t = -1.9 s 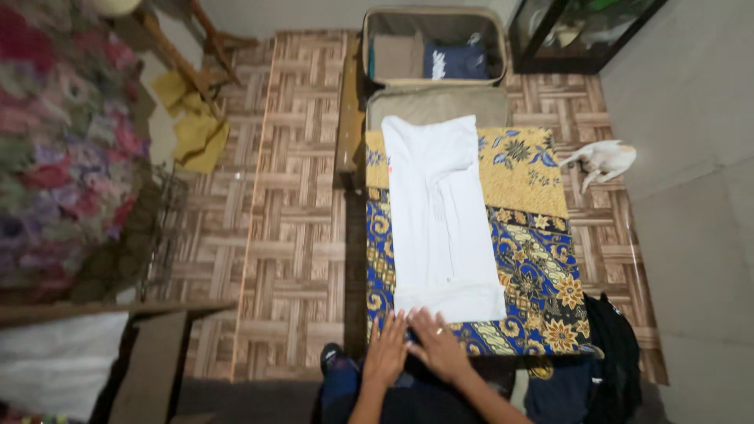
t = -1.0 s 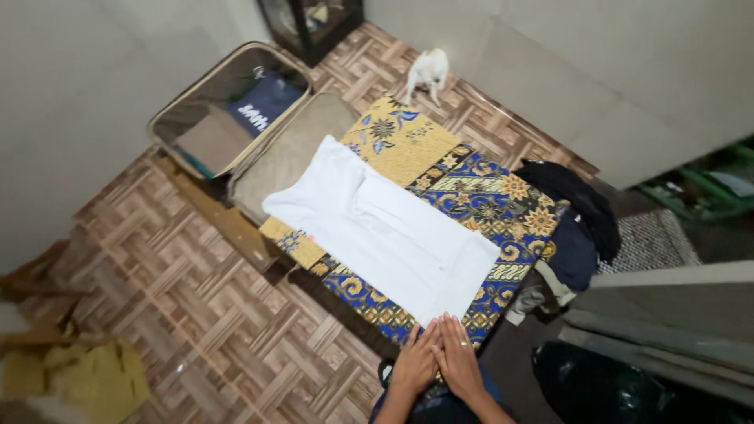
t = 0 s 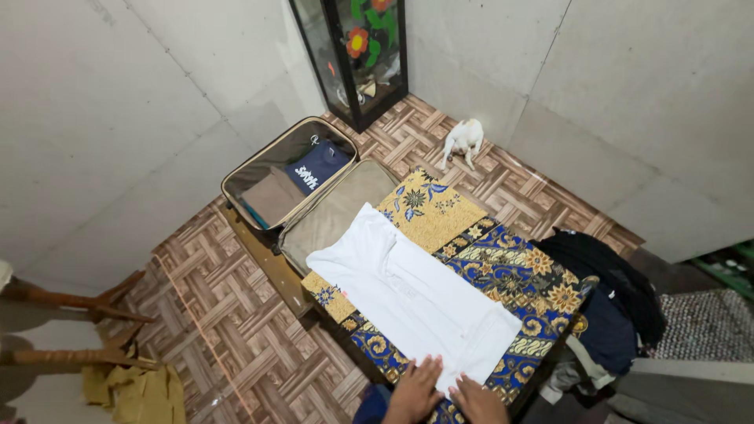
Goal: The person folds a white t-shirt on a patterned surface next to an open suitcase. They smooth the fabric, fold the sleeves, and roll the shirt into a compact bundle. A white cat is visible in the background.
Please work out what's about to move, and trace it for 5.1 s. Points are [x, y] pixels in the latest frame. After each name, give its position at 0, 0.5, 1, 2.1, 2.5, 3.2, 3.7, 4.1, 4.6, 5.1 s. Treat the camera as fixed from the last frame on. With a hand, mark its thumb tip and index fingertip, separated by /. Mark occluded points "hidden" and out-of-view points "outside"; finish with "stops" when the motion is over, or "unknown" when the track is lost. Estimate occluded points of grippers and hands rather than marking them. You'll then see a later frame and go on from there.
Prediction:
left hand: [445, 393]/[441, 361] [370, 308]/[369, 284] [360, 273]/[364, 256] [333, 274]/[341, 256] [334, 265]/[334, 243] [347, 273]/[351, 250] [429, 367]/[424, 367] [466, 423]/[448, 401] [462, 410]/[461, 408] [462, 413]/[462, 411]
right hand: [449, 388]/[456, 375] [431, 366]/[431, 358] [424, 349]/[449, 362] [415, 358]/[437, 371] [421, 356]/[436, 354] [437, 363]/[447, 360] [484, 380]/[487, 375] [499, 330]/[500, 333] [513, 326]/[514, 334] [502, 324]/[504, 324]

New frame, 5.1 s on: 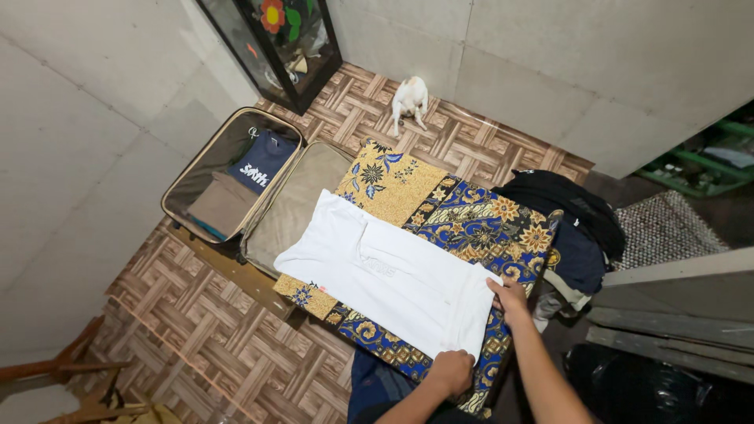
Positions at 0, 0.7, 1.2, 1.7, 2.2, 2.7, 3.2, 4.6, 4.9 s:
white t-shirt: [389, 279] [436, 291] [406, 286] [376, 277] [357, 266] [368, 270] [368, 270] [370, 258] [372, 258]
left hand: [466, 371]/[466, 369] [529, 404]/[525, 396] [451, 362]/[447, 360] [333, 296]/[330, 302] [296, 279]/[295, 267] [313, 284]/[316, 257] [332, 271]/[328, 247] [357, 220]/[359, 201] [357, 217]/[355, 199]
right hand: [485, 278]/[487, 277] [554, 295]/[564, 287] [507, 280]/[518, 268] [377, 217]/[384, 211] [333, 250]/[343, 240] [360, 286]/[380, 269] [365, 247]/[381, 228] [417, 228]/[420, 230] [423, 226]/[426, 228]

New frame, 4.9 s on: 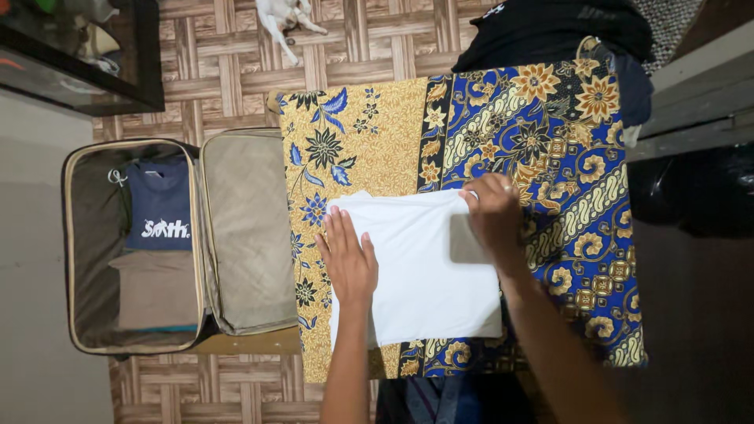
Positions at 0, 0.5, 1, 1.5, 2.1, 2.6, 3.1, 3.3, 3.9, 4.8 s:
left hand: [365, 234]/[342, 211] [340, 213]/[337, 209] [368, 238]/[344, 213] [367, 242]/[347, 215] [368, 241]/[349, 212] [369, 240]/[345, 211] [370, 240]/[345, 207] [368, 239]/[345, 206] [372, 329]/[356, 297] [399, 282]/[381, 253]
right hand: [463, 188]/[467, 188] [453, 210]/[463, 191] [455, 212]/[473, 178] [433, 201]/[436, 193] [428, 186]/[433, 185] [389, 231]/[393, 193] [409, 276]/[416, 240] [488, 242]/[514, 216] [448, 317]/[471, 291] [436, 328]/[459, 296]

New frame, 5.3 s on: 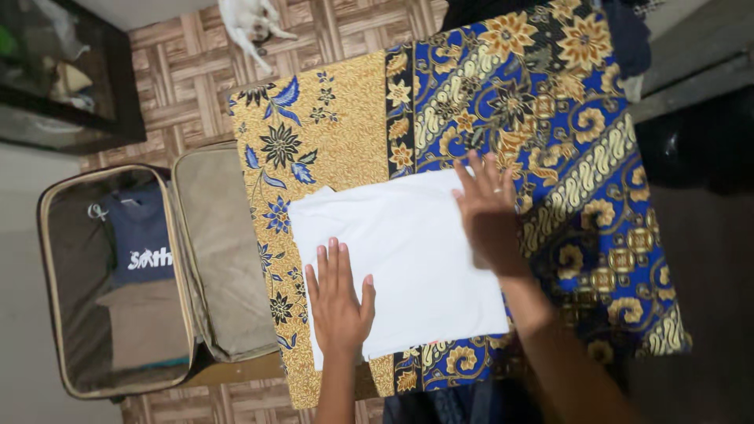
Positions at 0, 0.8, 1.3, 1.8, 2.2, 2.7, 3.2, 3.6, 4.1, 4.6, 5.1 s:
white t-shirt: [398, 265] [398, 265] [398, 265] [398, 265] [398, 265] [398, 265] [398, 265] [398, 265] [398, 265] [398, 265] [396, 285]
left hand: [367, 276]/[339, 244] [366, 267]/[341, 235] [342, 221]/[313, 194] [341, 221]/[309, 194] [339, 221]/[307, 194] [333, 224]/[302, 199] [358, 243]/[345, 208] [363, 297]/[350, 266] [335, 388]/[323, 353] [330, 376]/[311, 363] [335, 368]/[314, 372]
right hand: [453, 193]/[462, 164] [463, 168]/[473, 163] [469, 189]/[476, 183] [415, 227]/[427, 182] [381, 283]/[384, 235] [389, 287]/[402, 240] [401, 242]/[415, 200] [389, 261]/[394, 222] [487, 342]/[510, 308] [505, 366]/[509, 325] [528, 366]/[518, 326]

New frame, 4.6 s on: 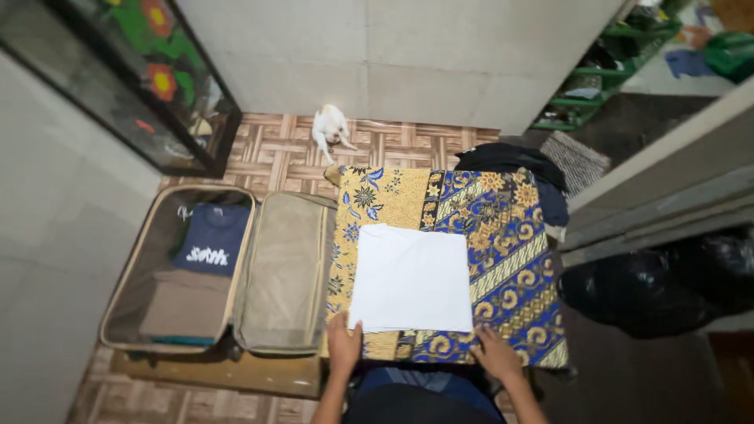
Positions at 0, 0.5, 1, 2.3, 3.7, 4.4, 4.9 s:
white t-shirt: [412, 279] [411, 285] [434, 280] [439, 269] [438, 272] [444, 269] [442, 281]
left hand: [359, 323]/[347, 315] [363, 320]/[347, 321] [388, 300]/[381, 287] [392, 247]/[376, 242] [394, 320]/[392, 314] [400, 313]/[398, 313] [404, 297]/[394, 293]
right hand: [470, 345]/[476, 324] [484, 347]/[482, 325] [400, 322]/[396, 292] [501, 248]/[502, 245] [490, 309]/[489, 305] [490, 294]/[494, 291] [485, 288]/[488, 281]

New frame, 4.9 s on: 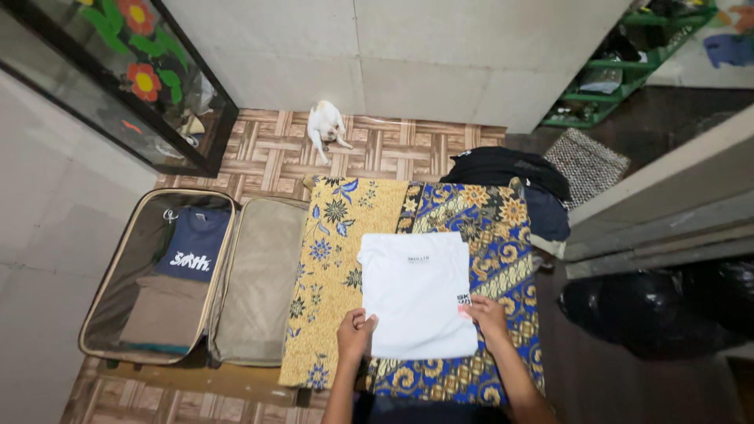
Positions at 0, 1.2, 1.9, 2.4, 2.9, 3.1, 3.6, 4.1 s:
white t-shirt: [417, 296] [423, 277] stops
left hand: [373, 316]/[365, 310] [428, 285]/[414, 261] [404, 284]/[390, 264] [409, 317]/[394, 296] [413, 311]/[397, 291] [413, 311]/[395, 293] [407, 312]/[390, 292] [400, 324]/[382, 301]
right hand: [461, 304]/[466, 295] [442, 280]/[448, 257] [449, 274]/[462, 249] [435, 268]/[440, 239] [371, 236]/[368, 205] [377, 269]/[368, 238] [370, 265]/[371, 236] [443, 309]/[457, 280]

